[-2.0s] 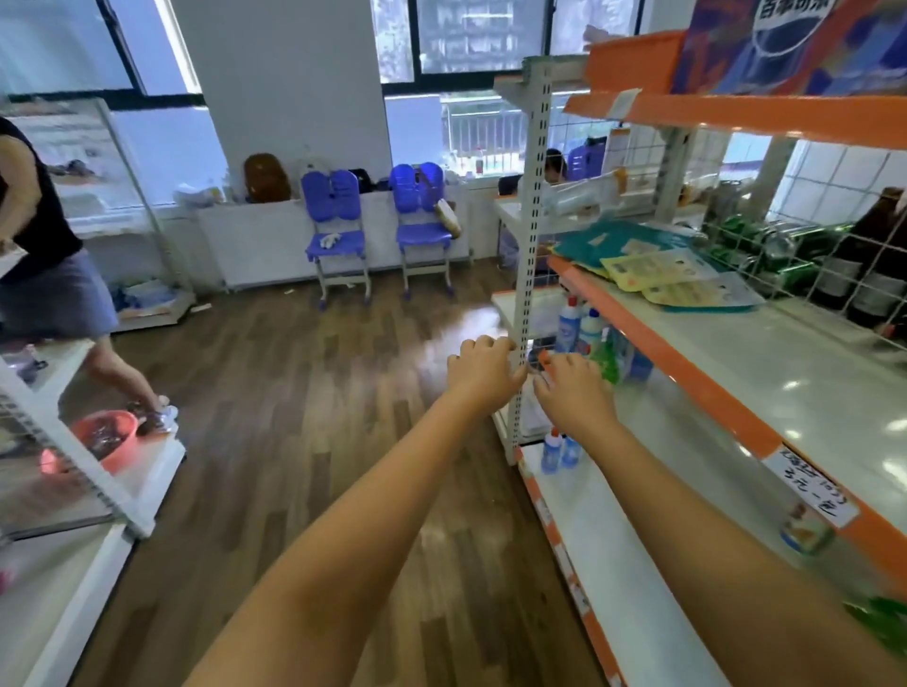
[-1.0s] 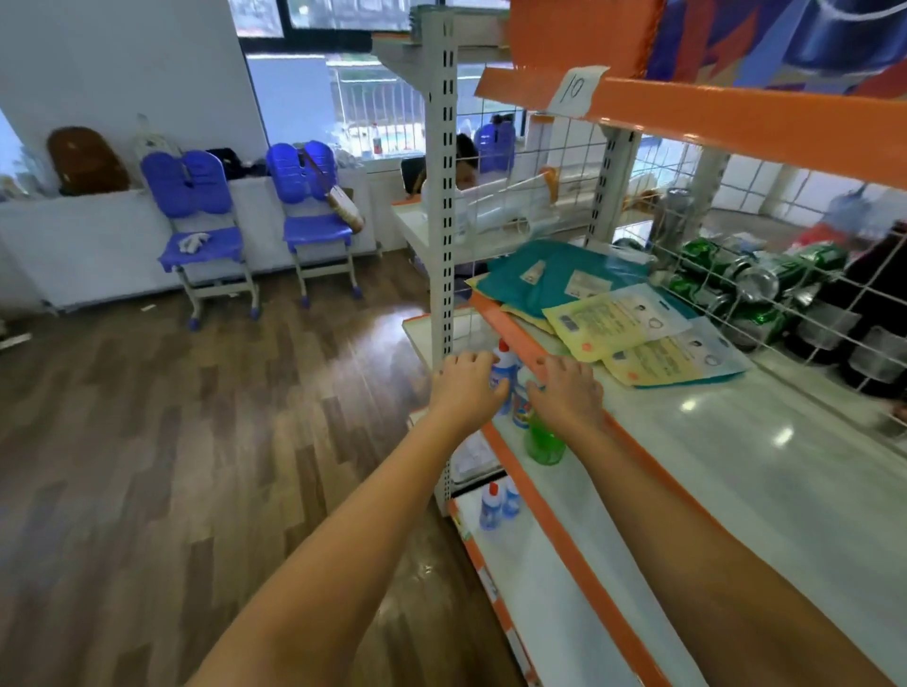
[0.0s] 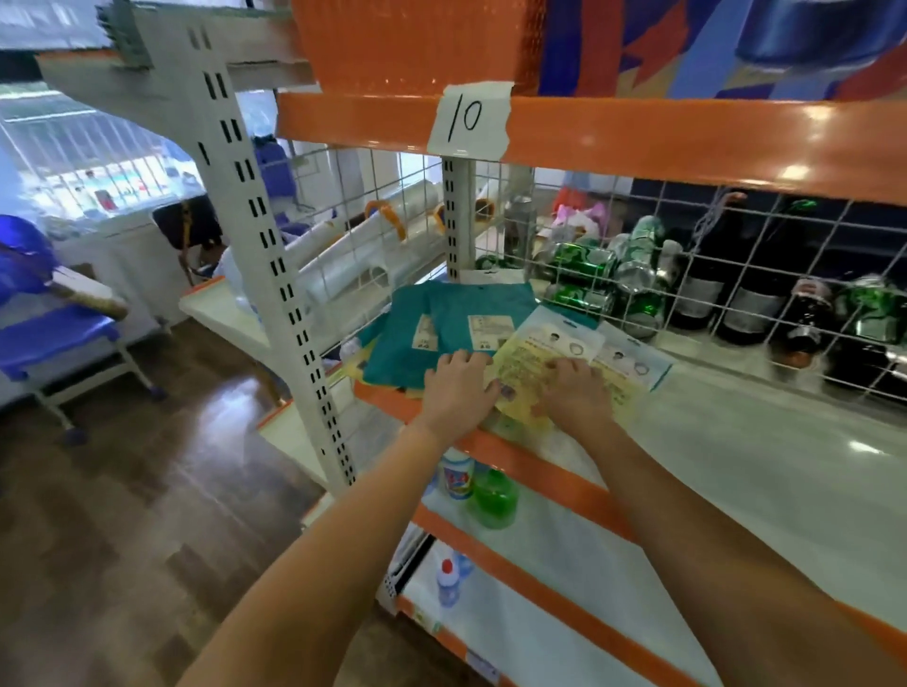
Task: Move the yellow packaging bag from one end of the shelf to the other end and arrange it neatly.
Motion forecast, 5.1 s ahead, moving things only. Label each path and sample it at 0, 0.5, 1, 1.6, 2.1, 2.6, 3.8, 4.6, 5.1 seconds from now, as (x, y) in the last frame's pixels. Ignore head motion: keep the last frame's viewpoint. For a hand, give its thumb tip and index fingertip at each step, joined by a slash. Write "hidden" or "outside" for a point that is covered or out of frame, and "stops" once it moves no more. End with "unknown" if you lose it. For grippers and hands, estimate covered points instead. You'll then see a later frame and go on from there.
yellow and white packaging bag: (536, 363) (541, 372) (540, 373) (541, 368) (569, 378) (672, 451) hidden hidden hidden
left hand: (497, 375)/(487, 356) (516, 350)/(510, 331) (500, 351)/(497, 336) (498, 354)/(498, 335) (503, 346)/(503, 336) (597, 399)/(598, 389) outside unknown
right hand: (542, 382)/(550, 362) (582, 372)/(592, 362) (575, 358)/(597, 364) (558, 352)/(566, 355) (584, 365)/(591, 374) (715, 451)/(707, 451) unknown

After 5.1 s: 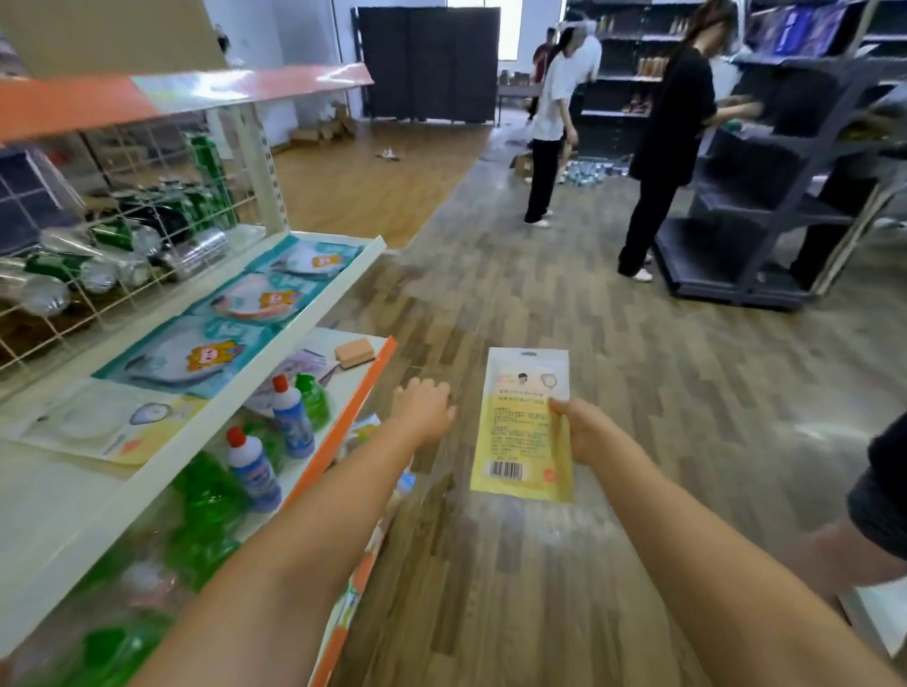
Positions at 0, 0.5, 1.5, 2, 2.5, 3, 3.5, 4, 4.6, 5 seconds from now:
yellow and white packaging bag: (524, 424) (486, 353) (411, 282) (331, 318) (314, 330) (316, 335) (281, 306) (266, 288) (268, 297) (284, 319)
left hand: (452, 400)/(441, 390) (433, 333)/(427, 328) (375, 277)/(367, 281) (295, 314)/(295, 329) (273, 321)/(286, 331) (279, 321)/(281, 324) (242, 296)/(239, 303) (239, 284)/(242, 287) (208, 309)/(200, 320) (226, 378)/(203, 382)
right hand: (548, 405)/(538, 408) (501, 333)/(497, 335) (419, 263)/(416, 268) (334, 298)/(327, 305) (314, 312)/(305, 321) (316, 313)/(307, 321) (293, 303)/(293, 295) (323, 294)/(305, 291) (307, 298)/(295, 301) (304, 329)/(294, 329)

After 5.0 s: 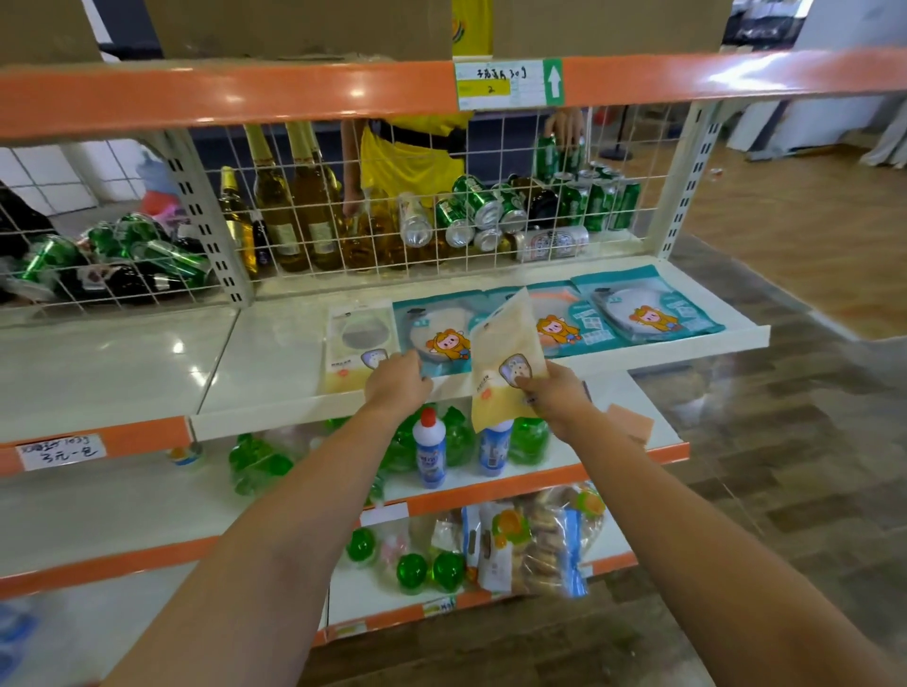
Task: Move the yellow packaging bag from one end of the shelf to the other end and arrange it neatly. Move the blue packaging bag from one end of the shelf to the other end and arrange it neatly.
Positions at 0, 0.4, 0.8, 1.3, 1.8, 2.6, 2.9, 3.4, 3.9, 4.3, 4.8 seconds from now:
yellow and white packaging bag: (506, 360) (480, 352) (449, 367) (380, 382) (295, 359) (302, 361) (299, 363) (299, 367) (307, 361) (307, 361) hidden
left hand: (425, 374)/(413, 363) (439, 341)/(448, 356) (416, 350)/(411, 358) (344, 366)/(346, 375) (247, 346)/(254, 351) (267, 332)/(269, 330) (268, 337)/(267, 334) (273, 341)/(257, 331) (209, 378)/(195, 371) outside outside
right hand: (515, 383)/(514, 373) (498, 380)/(494, 367) (490, 371)/(487, 378) (434, 378)/(429, 364) (367, 356)/(373, 347) (372, 336)/(376, 329) (369, 335)/(371, 327) (355, 332)/(356, 324) (232, 355)/(235, 344) outside outside

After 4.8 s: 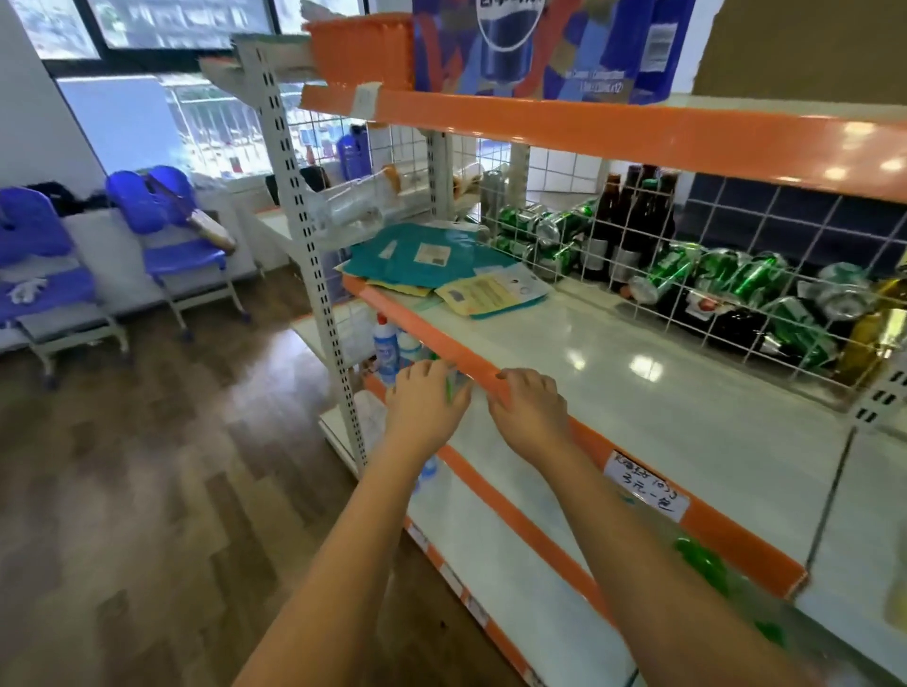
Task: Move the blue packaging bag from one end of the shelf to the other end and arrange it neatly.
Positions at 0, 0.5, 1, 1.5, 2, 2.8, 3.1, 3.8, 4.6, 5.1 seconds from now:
teal-blue cartoon bag with yellow ring: (434, 255) (434, 255) (434, 255) (434, 255) (434, 255) (432, 254) (433, 255) (429, 209) (538, 308) (644, 463)
left hand: (465, 381)/(451, 358) (426, 321)/(413, 306) (414, 294)/(408, 288) (396, 263)/(395, 255) (402, 255)/(401, 249) (378, 256)/(384, 250) (378, 263)/(384, 255) (383, 252)/(393, 245) (453, 277)/(465, 272) (553, 370)/(573, 368)
right hand: (492, 389)/(503, 370) (446, 318)/(453, 302) (438, 296)/(447, 285) (417, 285)/(427, 260) (411, 284)/(418, 259) (395, 258)/(414, 244) (399, 263)/(419, 242) (418, 194)/(422, 199) (527, 312)/(538, 321) (621, 483)/(640, 500)

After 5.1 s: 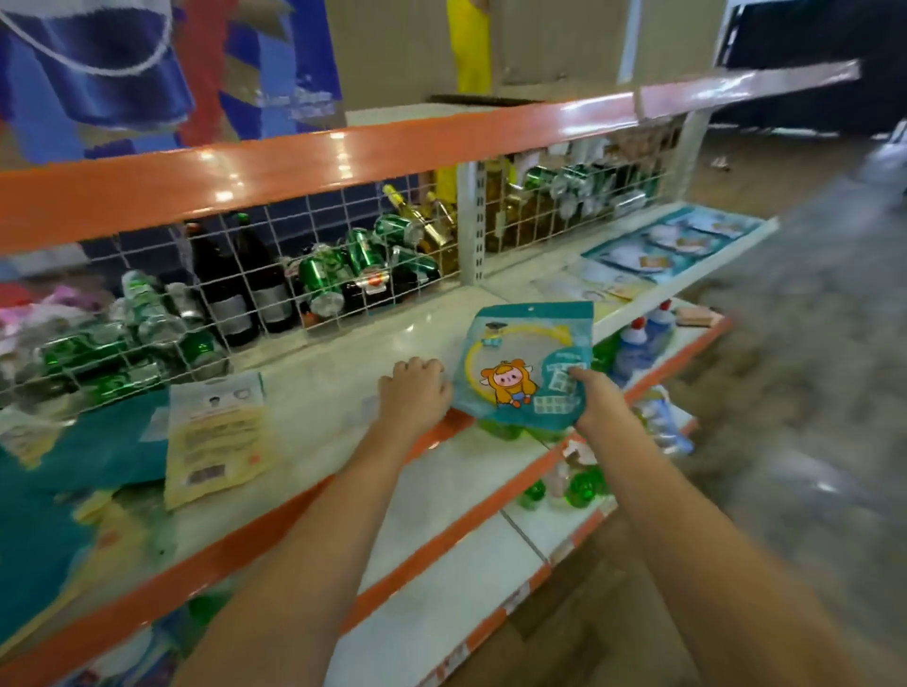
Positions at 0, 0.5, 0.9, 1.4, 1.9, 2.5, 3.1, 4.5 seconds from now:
teal-blue cartoon bag with yellow ring: (524, 364) (678, 370) (850, 435) outside outside outside outside (854, 201)
left hand: (446, 377)/(437, 368) (596, 350)/(589, 339) (745, 387)/(737, 385) outside/(896, 397) outside outside outside (840, 196)/(824, 202)
right hand: (560, 371)/(559, 373) (716, 388)/(711, 393) (903, 474)/(896, 473) outside outside outside outside (888, 192)/(882, 199)

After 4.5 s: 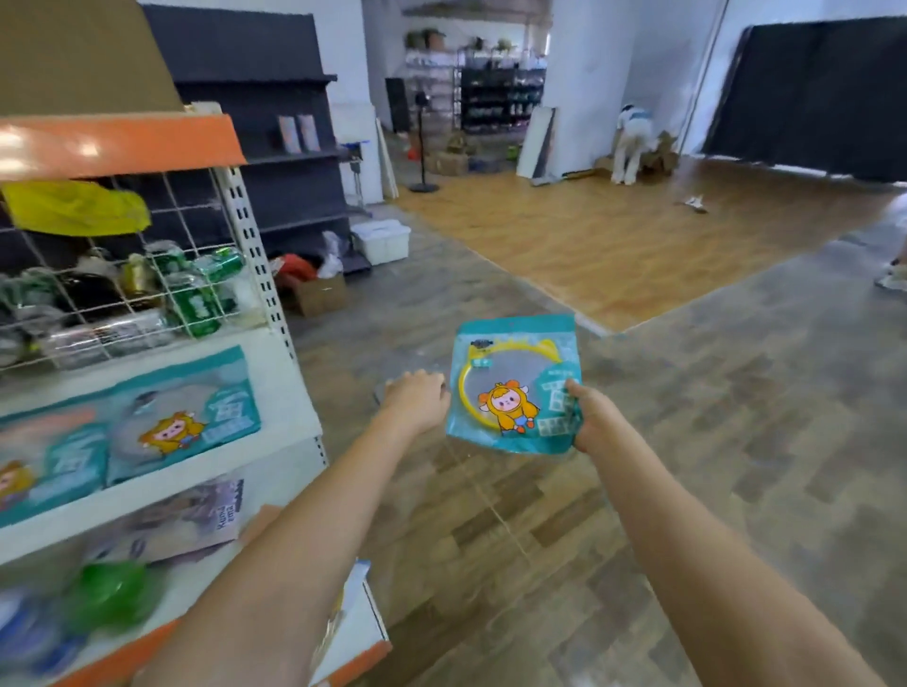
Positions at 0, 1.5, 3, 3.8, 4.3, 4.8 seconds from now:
teal-blue cartoon bag with yellow ring: (514, 384) (319, 424) (190, 403) (199, 404) (193, 404) (184, 406)
left hand: (443, 385)/(438, 385) (269, 432)/(270, 433) (121, 411)/(118, 411) (126, 422)/(111, 422) (131, 420)/(113, 420) (136, 432)/(126, 437)
right hand: (558, 382)/(553, 393) (402, 389)/(397, 393) (296, 373)/(294, 378) (301, 379)/(301, 376) (281, 363)/(276, 361) (252, 396)/(258, 394)

